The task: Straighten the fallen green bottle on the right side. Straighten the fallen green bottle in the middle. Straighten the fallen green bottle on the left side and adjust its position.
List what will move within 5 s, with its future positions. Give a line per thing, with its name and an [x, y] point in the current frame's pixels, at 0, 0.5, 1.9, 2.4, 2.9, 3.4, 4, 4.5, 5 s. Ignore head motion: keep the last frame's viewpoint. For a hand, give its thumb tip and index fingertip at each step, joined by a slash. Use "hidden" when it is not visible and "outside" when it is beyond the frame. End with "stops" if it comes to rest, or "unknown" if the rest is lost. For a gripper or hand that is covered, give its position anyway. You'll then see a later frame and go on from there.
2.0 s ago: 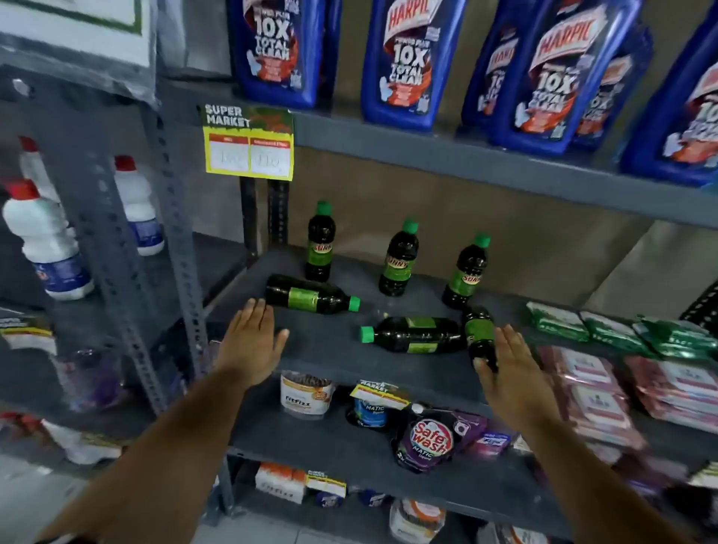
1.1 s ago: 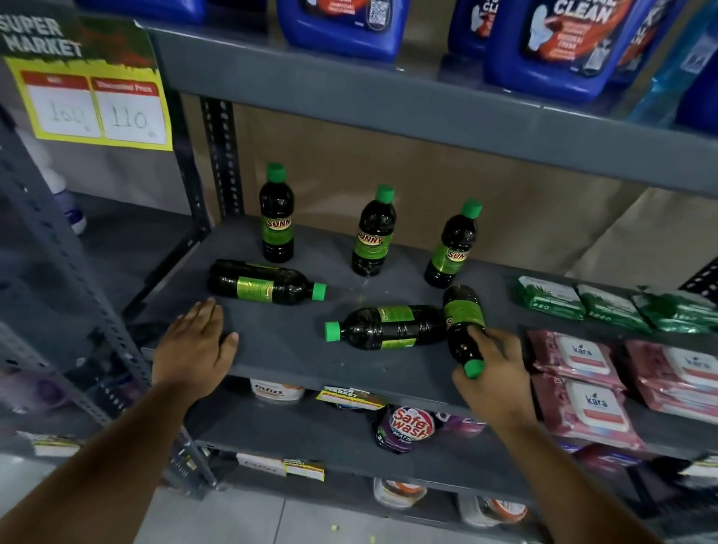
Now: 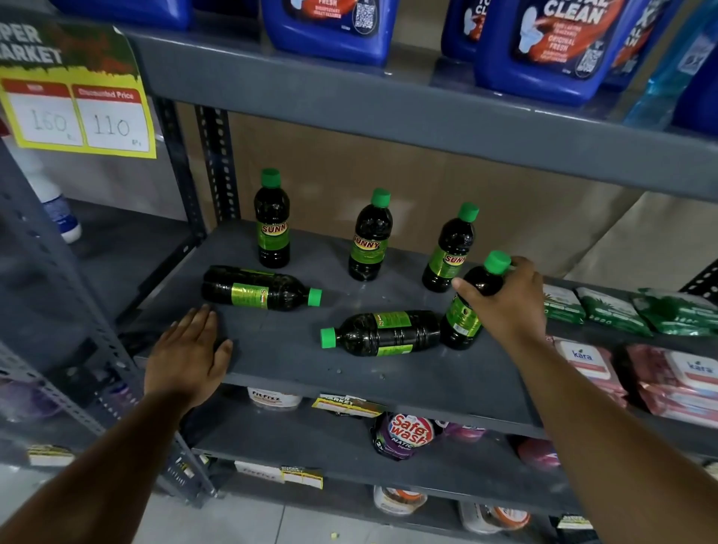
dark Sunny bottle with green cap and label: [384, 333] [384, 333] [359, 293] [376, 286] stops
dark Sunny bottle with green cap and label: [259, 290] [259, 290] [259, 290] [259, 290] [259, 290] [259, 290] [259, 290] [259, 291] [274, 271]
left hand: [226, 341]/[207, 323] [226, 340]/[207, 321] [225, 342]/[207, 327] [225, 341]/[208, 322] [226, 339]/[208, 315] [227, 339]/[209, 317] [216, 327]/[196, 296] stops
right hand: [454, 282]/[509, 261] [458, 281]/[504, 264] [356, 319]/[375, 276] [349, 308]/[381, 283] [353, 311]/[395, 281] [350, 317]/[382, 300] [287, 335]/[291, 301] [299, 307]/[305, 277] [258, 230]/[267, 205]

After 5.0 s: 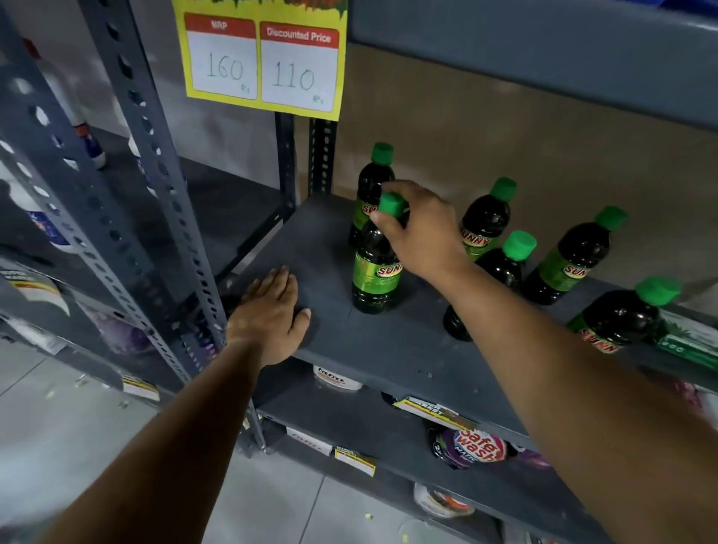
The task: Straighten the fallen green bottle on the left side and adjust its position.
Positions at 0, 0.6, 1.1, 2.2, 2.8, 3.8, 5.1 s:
dark Sunny bottle with green cap and label: [615, 322] [615, 322] [615, 322] [615, 322] [615, 322] [615, 322] [599, 371]
dark Sunny bottle with green cap and label: [490, 285] [490, 285] [490, 285] [490, 285] [487, 285] [469, 319] [463, 319]
dark Sunny bottle with green cap and label: [378, 257] [374, 261] [371, 258] [332, 292] stops
right hand: [374, 212]/[384, 184] [368, 308]/[375, 263] [348, 311]/[369, 276] [320, 344]/[341, 310] [442, 317]/[503, 294] [416, 350]/[479, 329] [528, 393]/[584, 382]

